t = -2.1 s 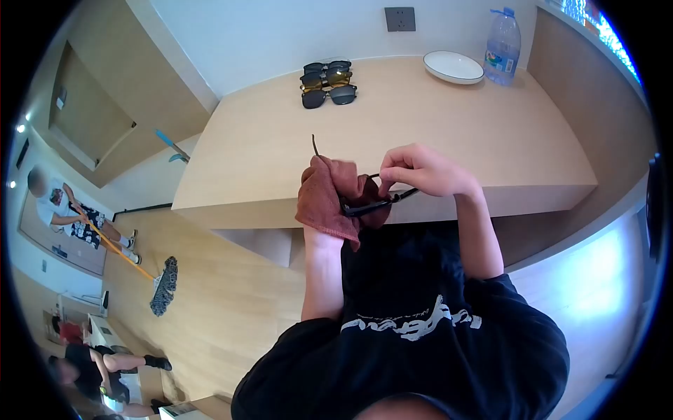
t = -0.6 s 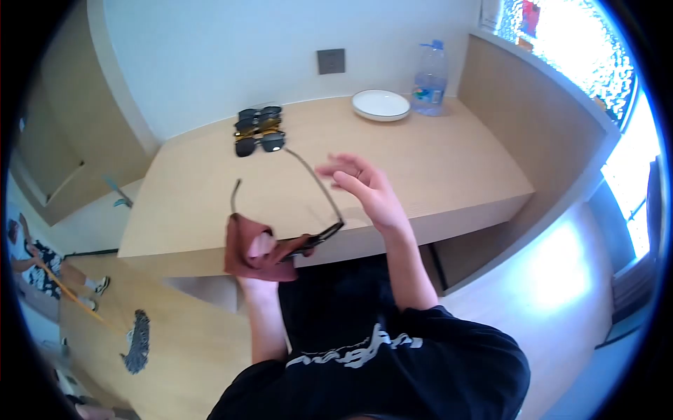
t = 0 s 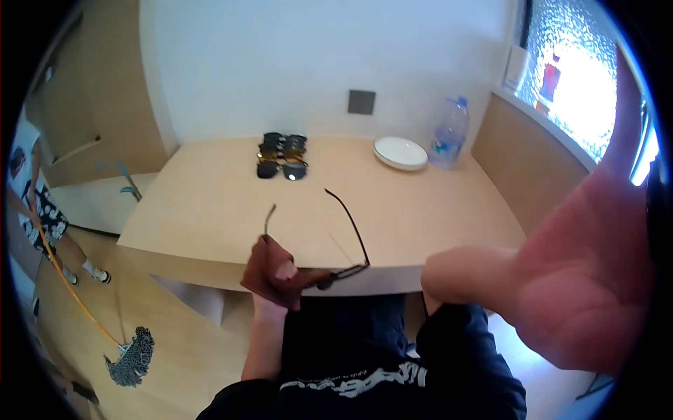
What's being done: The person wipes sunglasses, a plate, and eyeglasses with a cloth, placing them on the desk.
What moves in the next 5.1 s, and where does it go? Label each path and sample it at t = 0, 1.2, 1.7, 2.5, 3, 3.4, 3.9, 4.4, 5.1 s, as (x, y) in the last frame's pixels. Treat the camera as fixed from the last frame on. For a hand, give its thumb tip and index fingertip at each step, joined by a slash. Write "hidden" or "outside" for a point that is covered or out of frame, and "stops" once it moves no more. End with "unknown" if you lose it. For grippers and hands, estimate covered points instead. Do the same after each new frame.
black thick-framed sunglasses: (334, 276) (341, 280) (346, 287) (352, 292) (352, 285) (332, 269) (321, 266) (295, 302) (279, 304)
reddish-brown cloth: (273, 273) (292, 267) (297, 271) (304, 276) (303, 274) (282, 269) (263, 266) (287, 254) (320, 259)
left hand: (307, 265)/(277, 253) (339, 274)/(303, 249) (346, 282)/(310, 252) (341, 280)/(318, 251) (346, 279)/(308, 252) (311, 252)/(284, 254) (266, 246)/(265, 241) (316, 253)/(324, 246) (334, 263)/(329, 258)

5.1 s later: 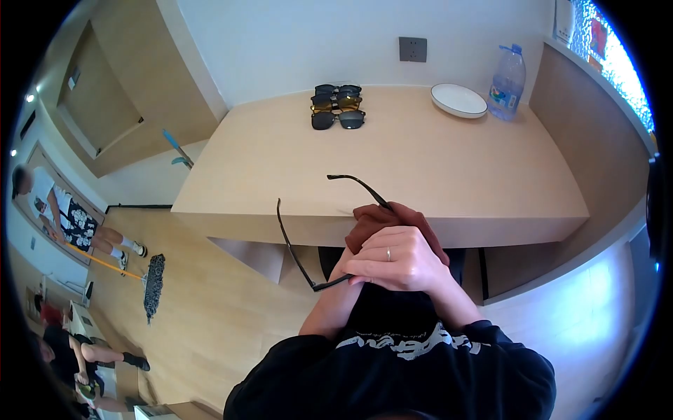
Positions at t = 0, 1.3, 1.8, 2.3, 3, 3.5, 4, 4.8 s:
black thick-framed sunglasses: (345, 273) (422, 151) (391, 139) (391, 127) (365, 122) (433, 125) (465, 186) (372, 205)
reddish-brown cloth: (391, 222) (387, 209) (374, 203) (378, 195) (367, 185) (365, 183) (387, 178) (362, 179)
left hand: (406, 227)/(400, 221) (404, 184)/(391, 192) (390, 186)/(376, 171) (399, 170)/(381, 152) (378, 158)/(365, 148) (384, 170)/(367, 158) (408, 178)/(398, 160) (379, 177)/(381, 148)
right hand: (355, 278)/(354, 266) (420, 137)/(399, 137) (392, 123)/(374, 125) (395, 115)/(371, 134) (372, 122)/(353, 139) (440, 129)/(421, 139) (469, 179)/(446, 184) (386, 226)/(386, 193)

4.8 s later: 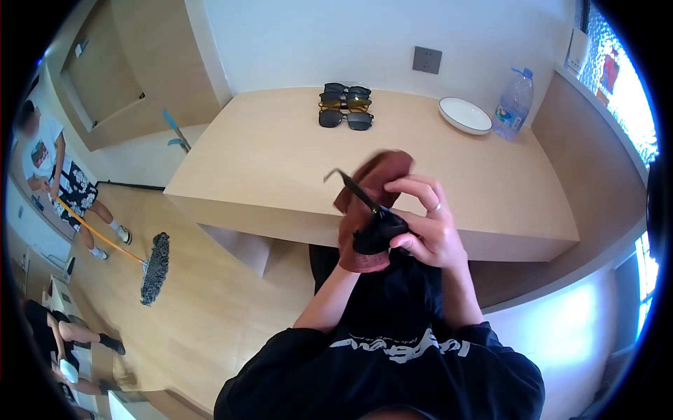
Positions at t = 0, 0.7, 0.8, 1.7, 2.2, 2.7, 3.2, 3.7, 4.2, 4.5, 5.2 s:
black thick-framed sunglasses: (381, 229) (359, 166) (340, 162) (326, 123) stops
reddish-brown cloth: (370, 197) (344, 216) (344, 215) (336, 202) (338, 203) (338, 199) (337, 199) (330, 193) (378, 216) (424, 228) (487, 200)
left hand: (388, 198)/(392, 168) (358, 190)/(361, 172) (353, 190)/(358, 174) (311, 195)/(328, 182) (313, 199)/(328, 186) (314, 195)/(327, 182) (313, 190)/(328, 172) (300, 194)/(316, 175) (356, 203)/(360, 183) (404, 206)/(404, 193) (602, 314)/(590, 326)
right hand: (388, 247)/(391, 213) (360, 173)/(374, 150) (351, 156)/(367, 132) (327, 114)/(332, 100) (360, 91)/(376, 101) (372, 88)/(377, 95) (370, 85)/(357, 90) (359, 79)/(366, 74) (434, 213)/(420, 203) (431, 221)/(426, 205) (466, 193)/(473, 179)

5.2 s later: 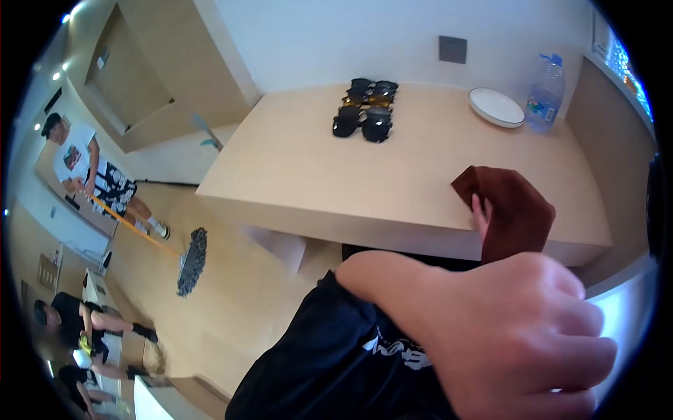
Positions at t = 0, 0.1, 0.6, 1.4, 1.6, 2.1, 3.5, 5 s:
black thick-framed sunglasses: (361, 126) (361, 126) (361, 126) (380, 140) (420, 179) (398, 202) (440, 266) (396, 184)
reddish-brown cloth: (511, 208) (506, 209) (509, 224) (498, 212) (484, 204) (437, 219) (476, 215) (478, 185)
left hand: (589, 380)/(568, 392) (593, 379)/(578, 394) (471, 184)/(481, 179) (365, 137)/(368, 131) (401, 188)/(405, 181) (389, 223)/(393, 216) (433, 272)/(437, 280) (380, 186)/(399, 193)
right hand: (489, 200)/(496, 185) (487, 198)/(492, 183) (484, 189)/(487, 180) (479, 190)/(478, 191) (469, 194)/(461, 194) (442, 204)/(437, 192) (463, 231)/(462, 219) (506, 168)/(491, 159)

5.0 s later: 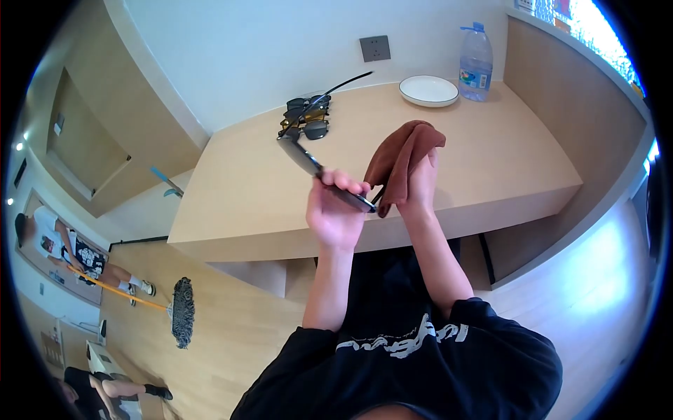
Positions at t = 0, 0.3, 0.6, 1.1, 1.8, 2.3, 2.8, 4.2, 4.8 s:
black thick-framed sunglasses: (324, 175) (324, 168) (345, 180) (336, 185) (363, 173) (348, 175) (369, 194) (369, 180) (354, 207)
reddish-brown cloth: (402, 157) (389, 185) (391, 194) (432, 140) (391, 202) (383, 211) (419, 193) (379, 202) (392, 195)
left hand: (310, 179)/(325, 180) (307, 171)/(326, 173) (334, 184)/(352, 188) (324, 193)/(343, 192) (365, 189)/(380, 181) (353, 193)/(376, 184) (364, 209)/(372, 208) (383, 215)/(375, 198) (391, 227)/(386, 223)
right hand: (423, 134)/(408, 132) (398, 161)/(387, 156) (387, 184)/(376, 179) (454, 122)/(442, 121) (380, 204)/(379, 189) (379, 202)/(374, 197) (402, 188)/(398, 180) (374, 189)/(370, 168) (398, 177)/(392, 178)

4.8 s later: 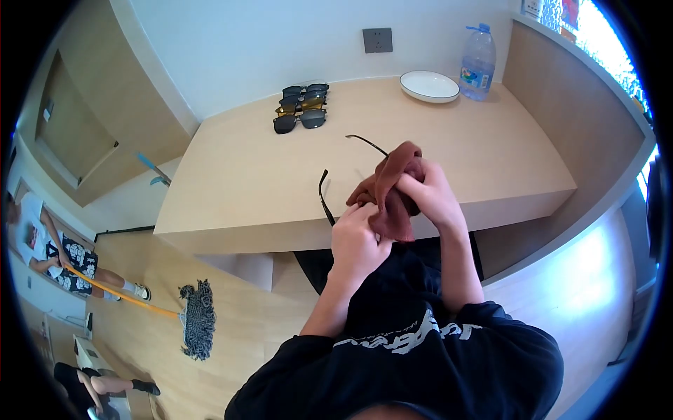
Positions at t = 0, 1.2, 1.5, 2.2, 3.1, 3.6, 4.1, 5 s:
black thick-framed sunglasses: (352, 199) (368, 201) (401, 195) (387, 181) (389, 123) (372, 95) (365, 79) (365, 76)
reddish-brown cloth: (393, 189) (447, 145) (438, 167) (437, 175) (499, 175) (501, 186) (517, 193) (532, 178)
left hand: (391, 222)/(385, 218) (368, 206)/(359, 211) (396, 199)/(390, 199) (392, 188)/(365, 136) (383, 133)/(382, 116) (366, 98)/(367, 94) (359, 82)/(357, 77) (405, 87)/(406, 91)
right hand: (401, 170)/(394, 171) (472, 138)/(451, 126) (424, 192)/(428, 160) (434, 177)/(437, 161) (515, 170)/(507, 158) (520, 183)/(514, 173) (538, 193)/(533, 185) (545, 186)/(534, 170)

